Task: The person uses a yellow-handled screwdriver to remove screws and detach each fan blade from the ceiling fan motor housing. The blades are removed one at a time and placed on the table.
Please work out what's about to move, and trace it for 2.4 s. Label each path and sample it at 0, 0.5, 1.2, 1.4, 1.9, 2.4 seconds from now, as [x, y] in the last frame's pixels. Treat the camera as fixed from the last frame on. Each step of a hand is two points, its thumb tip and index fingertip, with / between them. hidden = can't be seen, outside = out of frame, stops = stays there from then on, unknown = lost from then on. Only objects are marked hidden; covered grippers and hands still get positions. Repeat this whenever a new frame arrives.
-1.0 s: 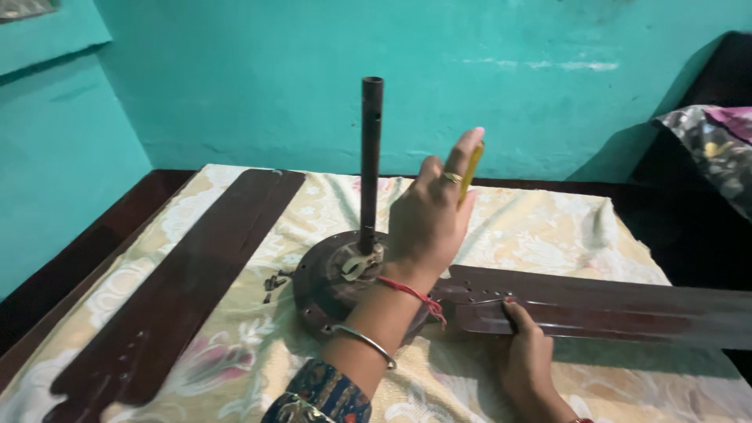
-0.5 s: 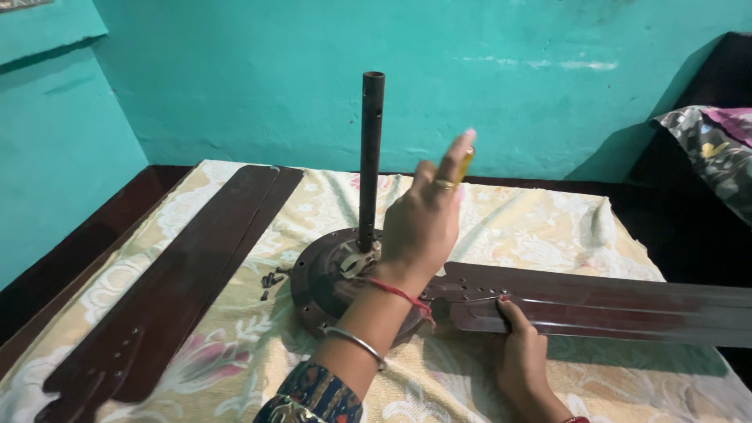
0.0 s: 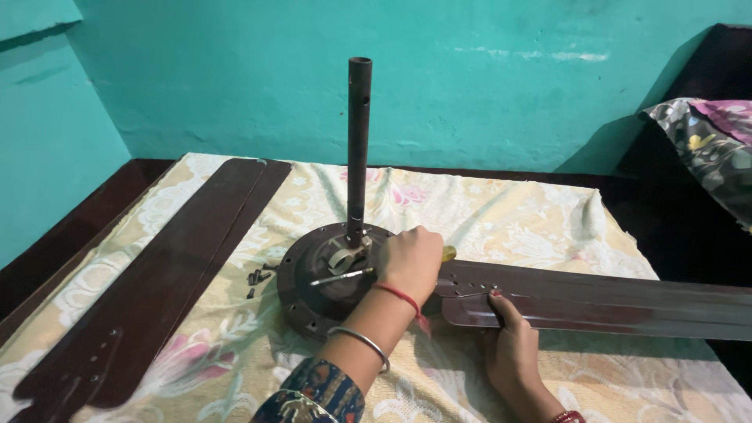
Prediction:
yellow-handled screwdriver: [378, 269] [314, 217] [268, 253] [266, 250] [261, 244] [247, 229]
dark brown fan blade: [599, 305] [588, 288] [470, 113] [254, 115] [75, 263] [68, 309]
left hand: [428, 249]/[430, 252] [346, 223]/[346, 215] [272, 277]/[264, 258] [268, 272]/[260, 255] [268, 265]/[261, 252] [252, 239]/[240, 226]
right hand: [498, 298]/[491, 294] [495, 303]/[491, 297] [421, 305]/[471, 237] [263, 311]/[302, 207] [80, 330]/[135, 259] [247, 352]/[234, 320]

